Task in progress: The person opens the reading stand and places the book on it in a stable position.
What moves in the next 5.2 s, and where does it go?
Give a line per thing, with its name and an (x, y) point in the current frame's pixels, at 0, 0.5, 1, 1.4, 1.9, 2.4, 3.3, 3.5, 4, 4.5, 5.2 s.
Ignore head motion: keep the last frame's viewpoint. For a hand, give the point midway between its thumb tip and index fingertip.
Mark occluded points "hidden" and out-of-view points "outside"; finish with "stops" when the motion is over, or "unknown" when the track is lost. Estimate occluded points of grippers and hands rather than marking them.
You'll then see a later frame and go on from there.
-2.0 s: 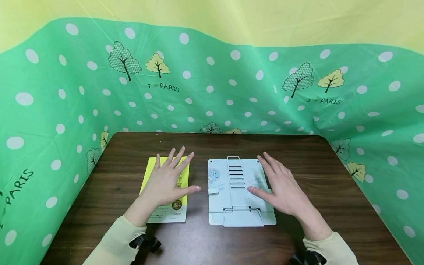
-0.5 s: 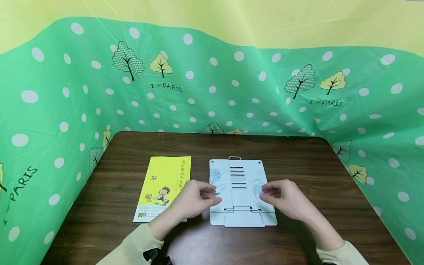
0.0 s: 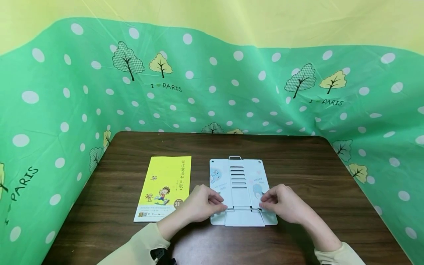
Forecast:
left hand: (232, 208) (233, 212) (233, 213) (234, 214) (234, 214) (233, 215) (231, 218) (231, 218) (233, 221) stops
right hand: (267, 207) (267, 212) (266, 215) (265, 215) (265, 214) (266, 213) (269, 216) (269, 216) (269, 220) stops

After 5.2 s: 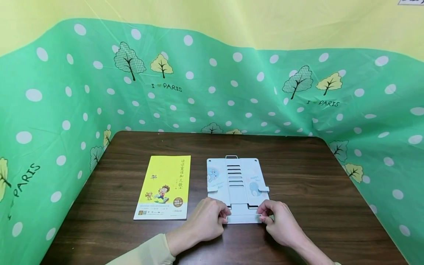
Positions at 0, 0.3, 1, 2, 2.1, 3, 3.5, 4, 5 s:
left hand: (231, 221) (230, 219) (234, 212) (214, 167) (214, 166) (215, 165) (216, 162) stops
right hand: (269, 219) (268, 218) (267, 211) (270, 170) (269, 169) (268, 168) (270, 165) (274, 164) (279, 166)

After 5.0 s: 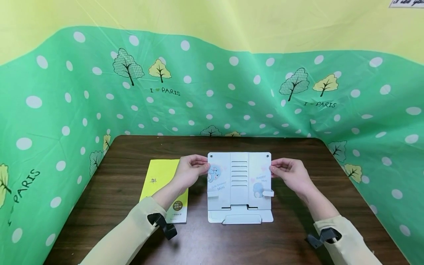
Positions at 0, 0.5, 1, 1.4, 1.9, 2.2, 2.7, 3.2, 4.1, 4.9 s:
left hand: (216, 164) (217, 164) (218, 160) (218, 158) (219, 155) (227, 149) (250, 156) (258, 160) stops
right hand: (278, 167) (281, 169) (283, 172) (285, 172) (286, 173) (285, 173) (285, 172) (287, 173) (285, 174) (282, 177)

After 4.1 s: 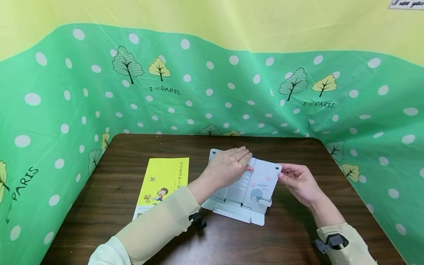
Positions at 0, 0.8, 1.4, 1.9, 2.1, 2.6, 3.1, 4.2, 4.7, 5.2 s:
light blue folding reading stand: (239, 187) (237, 186) (237, 185) (236, 183) (236, 182) (234, 182) (231, 182) (228, 179) (226, 179) (224, 178)
left hand: (259, 162) (258, 162) (257, 161) (255, 160) (255, 160) (253, 160) (250, 161) (245, 158) (243, 158) (240, 157)
right hand: (283, 173) (281, 176) (280, 178) (277, 180) (276, 182) (270, 185) (263, 188) (250, 187) (245, 186) (240, 185)

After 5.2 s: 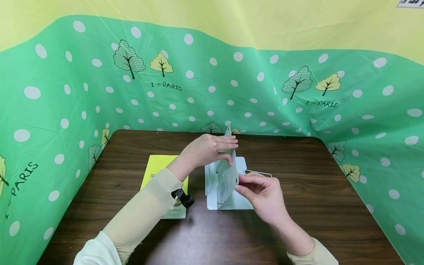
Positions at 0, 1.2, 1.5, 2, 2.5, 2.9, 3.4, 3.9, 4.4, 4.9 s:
left hand: (243, 156) (240, 158) (241, 159) (243, 159) (242, 158) (241, 158) (241, 161) (239, 164) (238, 163) (234, 175)
right hand: (242, 184) (243, 183) (243, 181) (241, 181) (237, 179) (233, 179) (231, 179) (229, 179) stops

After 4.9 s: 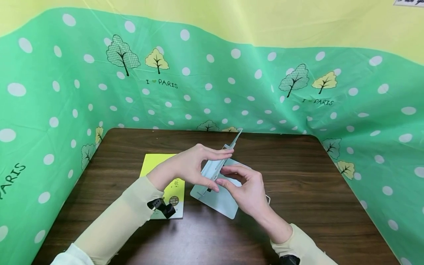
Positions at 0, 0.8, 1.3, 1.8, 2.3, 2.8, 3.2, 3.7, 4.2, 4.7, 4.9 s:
light blue folding reading stand: (219, 176) (219, 176) (218, 172) (218, 169) (217, 167) stops
left hand: (232, 174) (229, 169) (224, 161) (219, 155) (219, 149) (216, 146) stops
right hand: (225, 176) (235, 181) (245, 186) (252, 187) (253, 189) (253, 196) (255, 199) (256, 201) (257, 196) (257, 190) (255, 188)

